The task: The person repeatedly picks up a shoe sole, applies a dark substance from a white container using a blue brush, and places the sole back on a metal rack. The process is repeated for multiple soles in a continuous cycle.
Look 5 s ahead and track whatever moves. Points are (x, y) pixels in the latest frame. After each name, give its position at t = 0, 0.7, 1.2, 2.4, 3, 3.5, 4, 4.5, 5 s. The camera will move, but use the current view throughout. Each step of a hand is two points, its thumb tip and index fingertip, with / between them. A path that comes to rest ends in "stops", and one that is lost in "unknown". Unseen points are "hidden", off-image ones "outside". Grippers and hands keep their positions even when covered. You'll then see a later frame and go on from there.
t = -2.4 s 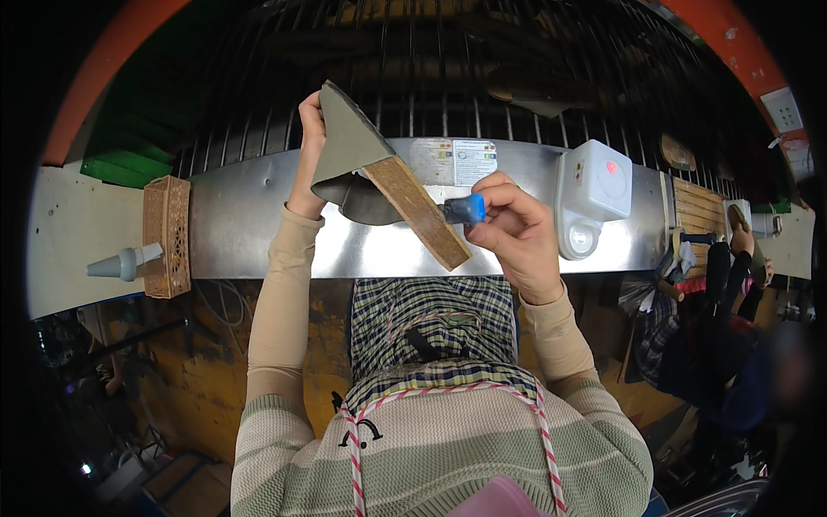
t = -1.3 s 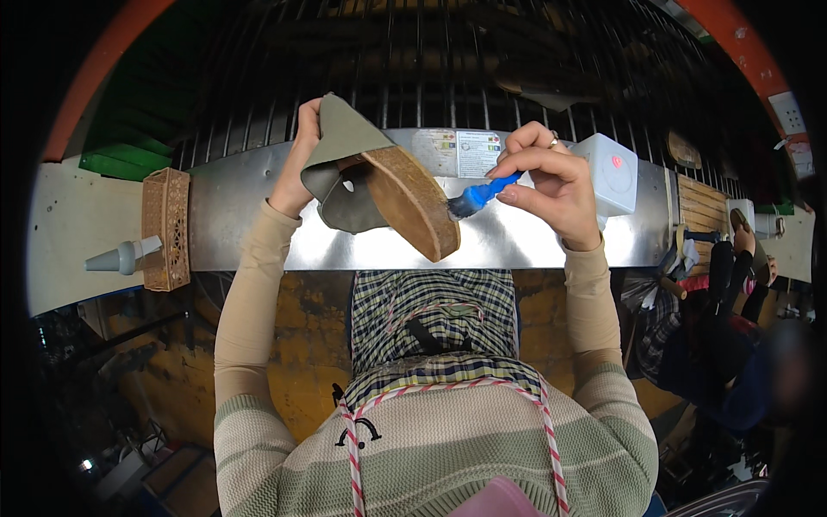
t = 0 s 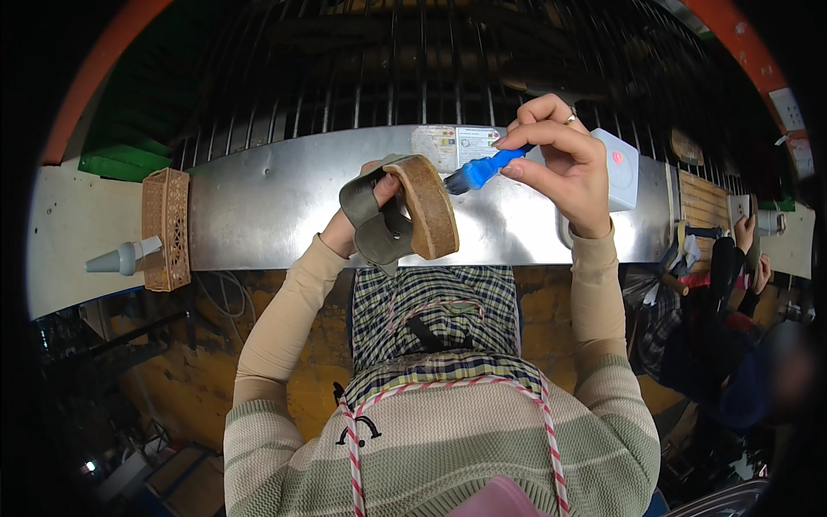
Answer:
olive strap sandal with cork sole: (403, 211) (409, 230) (419, 235) (426, 236) (425, 236) (372, 219) (359, 187) (342, 204) (354, 198)
blue brush: (491, 165) (482, 204) (475, 176) (475, 168) (473, 179) (477, 182) (423, 101) (387, 138) (483, 79)
left hand: (392, 174)/(412, 172) (421, 214)/(436, 207) (419, 215)/(445, 207) (400, 234)/(444, 230) (395, 236)/(442, 232) (408, 224)/(406, 183) (375, 177)/(360, 152) (379, 208)/(366, 182) (390, 192)/(378, 166)
right hand: (496, 177)/(501, 146) (491, 198)/(494, 166) (492, 179)/(495, 145) (497, 169)/(503, 135) (499, 173)/(504, 140) (499, 186)/(505, 153) (442, 127)/(455, 106) (425, 149)/(439, 133) (509, 105)/(525, 95)

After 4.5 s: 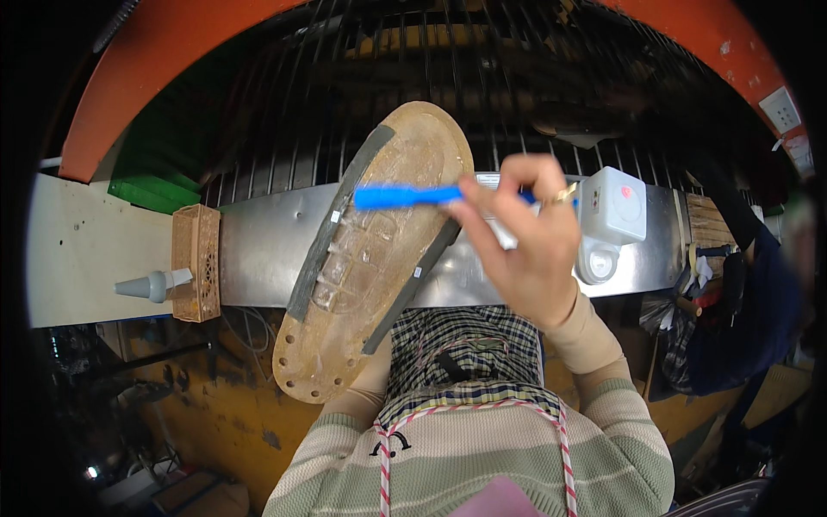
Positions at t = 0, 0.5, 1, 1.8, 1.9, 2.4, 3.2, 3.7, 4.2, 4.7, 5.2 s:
olive strap sandal with cork sole: (372, 248) (385, 243) (404, 222) (410, 215) (410, 215) (354, 114) (412, 130) stops
blue brush: (426, 195) (503, 135) (428, 220) (478, 172) (464, 207) (551, 222) (511, 230) (505, 232) (474, 226) (461, 236) (460, 229)
left hand: (408, 251)/(395, 227) (418, 237)/(406, 212) (411, 209)/(399, 180) (424, 164)/(383, 88) (421, 164)/(380, 90) (323, 98)/(297, 72) (360, 130)/(357, 120) (362, 138)/(360, 126) (340, 139)/(333, 131) (313, 152)/(314, 159) (317, 146)/(291, 145)
right hand: (458, 204)/(471, 191) (526, 158)/(540, 148) (456, 229)/(462, 208) (490, 212)/(493, 197) (474, 222)/(477, 204) (552, 243)/(552, 239) (518, 249)/(520, 247) (510, 251)/(511, 247) (484, 244)/(483, 245) (460, 254)/(465, 253) (462, 249)/(462, 249)

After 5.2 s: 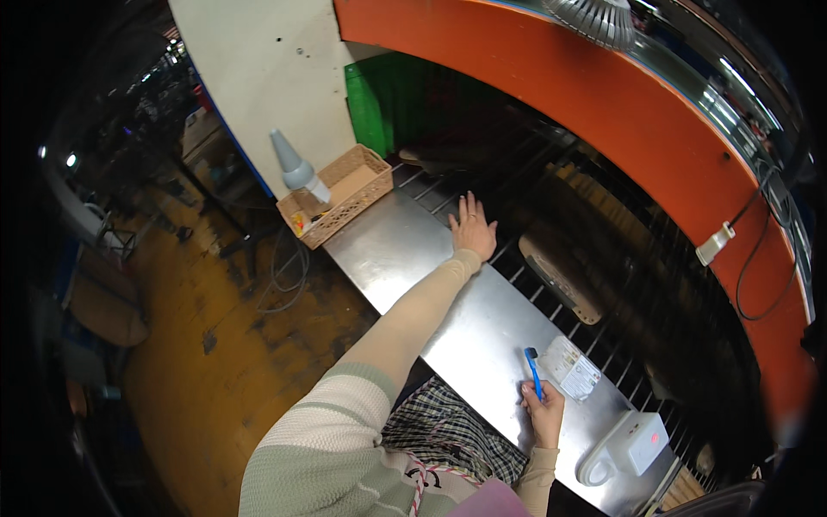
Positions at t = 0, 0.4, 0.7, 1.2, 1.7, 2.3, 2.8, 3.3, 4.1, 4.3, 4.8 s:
olive strap sandal with cork sole: (442, 158) (442, 158) (444, 162) (487, 200) (508, 327) (499, 323) (502, 323) (560, 369) (579, 405) (580, 401) (584, 390)
blue brush: (535, 375) (530, 381) (525, 381) (560, 366) (576, 407) (601, 493) (596, 482) (602, 487) (637, 397) (634, 398) (630, 390)
left hand: (494, 224)/(478, 203) (492, 185)/(482, 167) (484, 182)/(480, 152) (501, 160)/(498, 169) (493, 362)/(477, 350) (504, 331)/(483, 311) (463, 286)/(491, 291) (514, 321)/(541, 334) (519, 363)/(550, 379) (511, 368)/(551, 379) (516, 394)/(549, 398)
right hand: (524, 388)/(523, 388) (520, 390)/(520, 388) (517, 390)/(517, 387) (544, 377)/(541, 373) (570, 424)/(574, 411) (600, 502)/(606, 503) (594, 490)/(598, 491) (600, 502)/(596, 503) (626, 410)/(639, 407) (626, 411)/(639, 409) (614, 405)/(626, 401)

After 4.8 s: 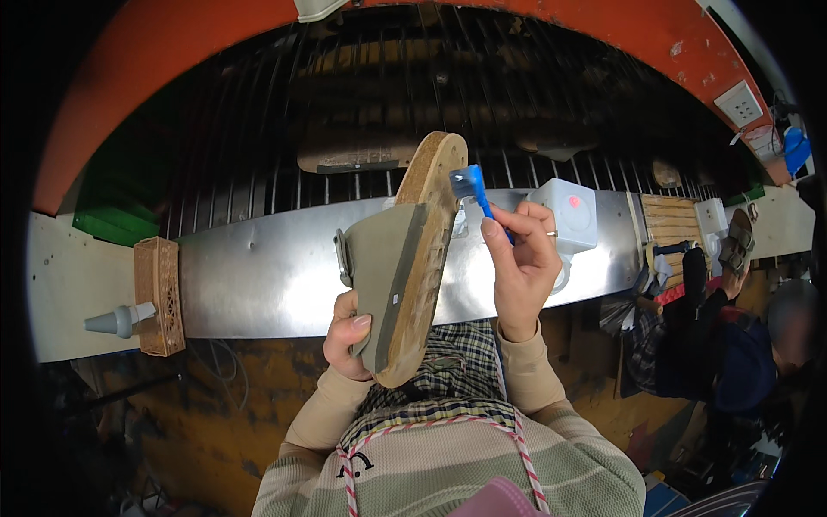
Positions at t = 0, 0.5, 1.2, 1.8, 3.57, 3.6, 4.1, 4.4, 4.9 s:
blue brush: (482, 199) (496, 174) (492, 200) (492, 194) (464, 194) (464, 195) (442, 260) (455, 216) (446, 243)
left hand: (353, 322)/(398, 288) (361, 338)/(388, 332) (360, 345)/(386, 331) (355, 345)/(389, 327) (356, 310)/(404, 292) (355, 308)/(404, 291) (346, 297)/(396, 269) (350, 301)/(399, 278) (351, 287)/(396, 278)
right hand: (479, 229)/(490, 213) (492, 201)/(504, 185) (492, 218)/(507, 200) (494, 214)/(512, 191) (467, 220)/(480, 201) (469, 218)/(481, 199) (451, 270)/(462, 249) (465, 239)/(475, 219) (458, 257)/(469, 234)

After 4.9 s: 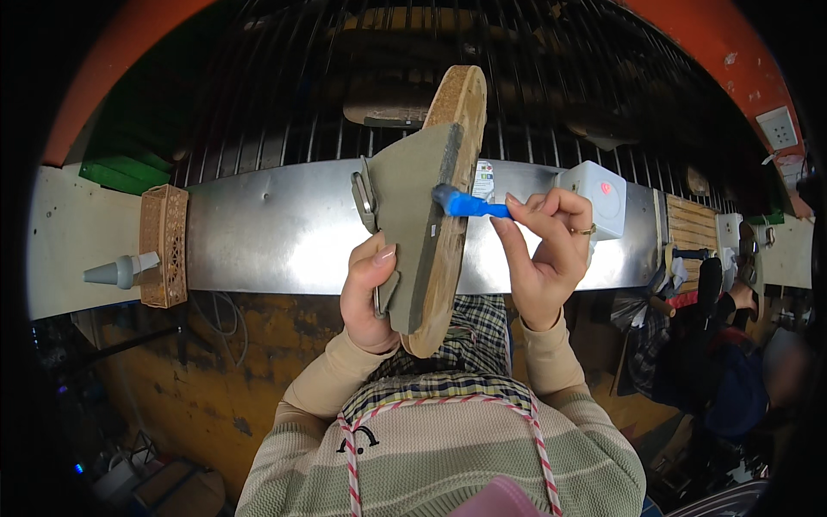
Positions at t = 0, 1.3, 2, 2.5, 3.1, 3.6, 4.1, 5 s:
olive strap sandal with cork sole: (426, 213) (414, 195) (398, 184) (406, 184) (427, 175) (450, 181) (441, 192) (448, 204)
blue brush: (481, 208) (475, 210) (454, 264) (463, 248) (590, 268) (560, 261) (486, 212) (497, 214)
left hand: (375, 244)/(424, 239) (374, 203)/(417, 186) (359, 188)/(402, 171) (368, 189)/(407, 172) (377, 169)/(413, 154) (412, 165)/(447, 155) (409, 183)/(446, 171) (456, 234)/(435, 155)
right hand: (490, 224)/(506, 202) (481, 233)/(491, 215) (465, 266)/(477, 244) (475, 253)/(485, 231) (595, 277)/(603, 277) (565, 274)/(559, 274) (494, 234)/(503, 221) (501, 251)/(505, 237)

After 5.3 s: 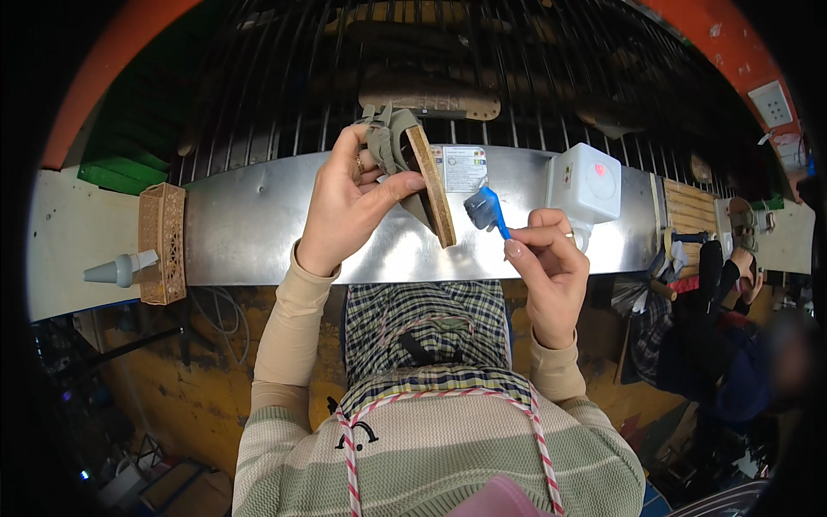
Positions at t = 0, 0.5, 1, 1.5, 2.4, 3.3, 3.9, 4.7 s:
olive strap sandal with cork sole: (413, 171) (406, 164) (397, 159) (405, 175) (405, 191) (400, 174) (395, 179) (397, 212)
blue brush: (498, 216) (480, 206) (477, 186) (472, 189) (452, 180) (470, 188) (476, 168) (475, 191)
left hand: (419, 176)/(395, 136) (421, 184)/(382, 136) (426, 202)/(377, 141) (423, 203)/(382, 144) (406, 189)/(391, 157) (399, 162)/(392, 159) (395, 163)/(382, 161) (406, 184)/(393, 203)
right hand: (500, 251)/(503, 234) (493, 241)/(501, 220) (498, 220)/(506, 200) (477, 210)/(483, 192) (462, 217)/(461, 205) (458, 221)/(467, 194) (475, 203)/(479, 181) (470, 210)/(479, 185)

